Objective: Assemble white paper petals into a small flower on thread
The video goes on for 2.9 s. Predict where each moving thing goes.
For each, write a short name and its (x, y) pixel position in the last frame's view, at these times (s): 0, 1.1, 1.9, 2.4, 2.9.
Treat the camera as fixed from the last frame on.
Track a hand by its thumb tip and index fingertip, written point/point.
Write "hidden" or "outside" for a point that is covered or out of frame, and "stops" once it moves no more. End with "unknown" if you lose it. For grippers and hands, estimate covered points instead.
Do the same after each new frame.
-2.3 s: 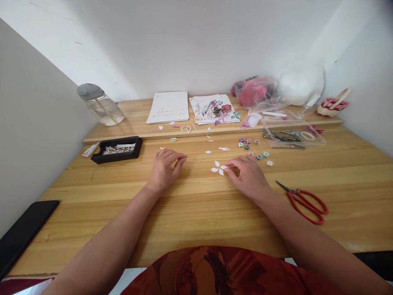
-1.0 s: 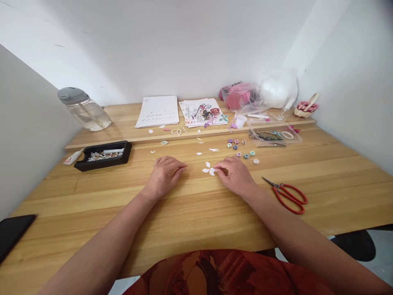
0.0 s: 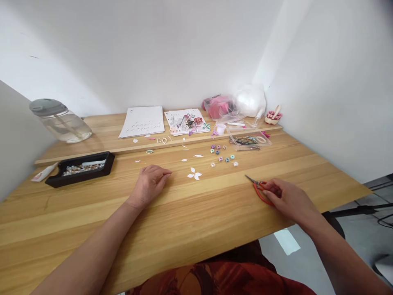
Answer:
red-handled scissors: (260, 188) (264, 167) stops
pair of white paper petals: (198, 176) (204, 182) (198, 174) stops
right hand: (265, 189)/(266, 189) (214, 188)/(206, 182) (203, 180)/(199, 174) (205, 177)/(200, 174) (203, 180)/(197, 177)

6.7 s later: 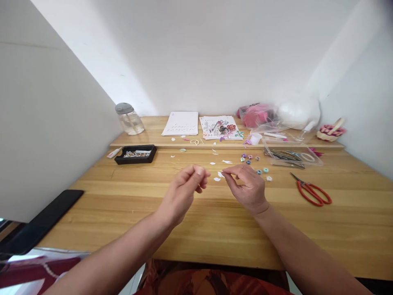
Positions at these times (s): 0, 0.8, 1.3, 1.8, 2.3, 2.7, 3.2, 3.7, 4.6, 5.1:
pair of white paper petals: (220, 175) (212, 179) (213, 179) (213, 180) stops
left hand: (207, 174)/(208, 176) (211, 176)/(209, 181) (213, 179)/(211, 184) (214, 180)/(212, 184) (213, 179)/(211, 184) (214, 181)/(212, 184) stops
right hand: (227, 174)/(224, 174) (214, 177)/(214, 180) (213, 179)/(215, 182) stops

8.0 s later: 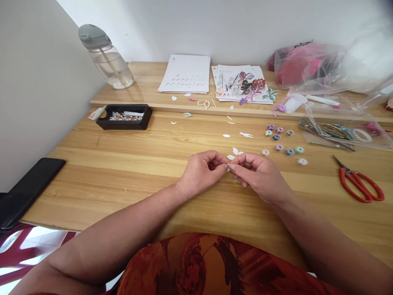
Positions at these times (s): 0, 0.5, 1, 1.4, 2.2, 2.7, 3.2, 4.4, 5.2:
left hand: (227, 166)/(227, 167) (227, 168)/(226, 169) (229, 164)/(227, 165) (231, 161)/(227, 165) (230, 160)/(225, 165) (229, 159)/(225, 165) (229, 160)/(226, 166) (229, 156)/(229, 164) (235, 164)/(228, 168)
right hand: (229, 165)/(232, 168) (228, 166)/(232, 171) (228, 164)/(233, 169) (231, 162)/(235, 165) (228, 163)/(233, 166) (231, 163)/(233, 164) (230, 163)/(234, 166) stops

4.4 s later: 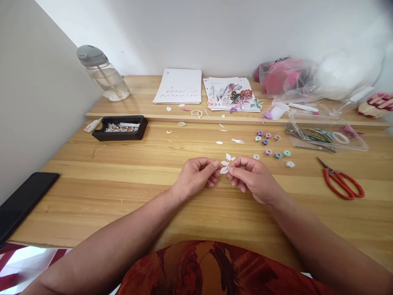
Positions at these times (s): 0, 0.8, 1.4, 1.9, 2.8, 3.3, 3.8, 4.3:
left hand: (221, 163)/(222, 170) (227, 170)/(221, 174) (227, 169)/(221, 174) (226, 168)/(219, 173) (226, 168)/(219, 173) (225, 169)/(219, 174) (221, 163)/(216, 168) (226, 167)/(220, 172)
right hand: (227, 170)/(232, 172) (226, 170)/(229, 172) (227, 172)/(229, 172) (223, 167)/(225, 170) (224, 166)/(228, 170) (223, 167)/(225, 171) (229, 160)/(229, 168) (224, 165)/(225, 168)

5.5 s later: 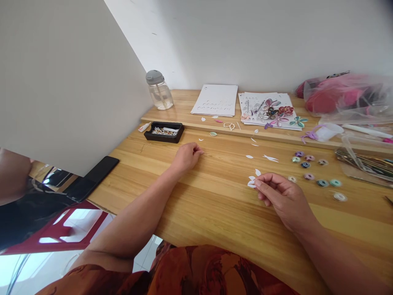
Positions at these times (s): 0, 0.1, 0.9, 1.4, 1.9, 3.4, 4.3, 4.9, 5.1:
pair of white paper petals: (252, 184) (252, 185) (254, 184) (266, 180) (259, 182) stops
thin gold wire: (206, 156) (206, 155) hidden hidden hidden (257, 197) hidden hidden (255, 200)
left hand: (202, 151)/(200, 153) (202, 151)/(200, 153) (220, 154)/(215, 156) (270, 175)/(260, 173) (265, 180)/(260, 177) (261, 183)/(255, 182) (261, 179)/(257, 180) (264, 183)/(257, 183) (262, 182)/(254, 183)
right hand: (255, 181)/(256, 184) (254, 181)/(255, 184) (256, 181)/(256, 184) (270, 178)/(271, 182) (261, 179)/(262, 183) (261, 179)/(262, 184) (260, 178)/(261, 182) stops

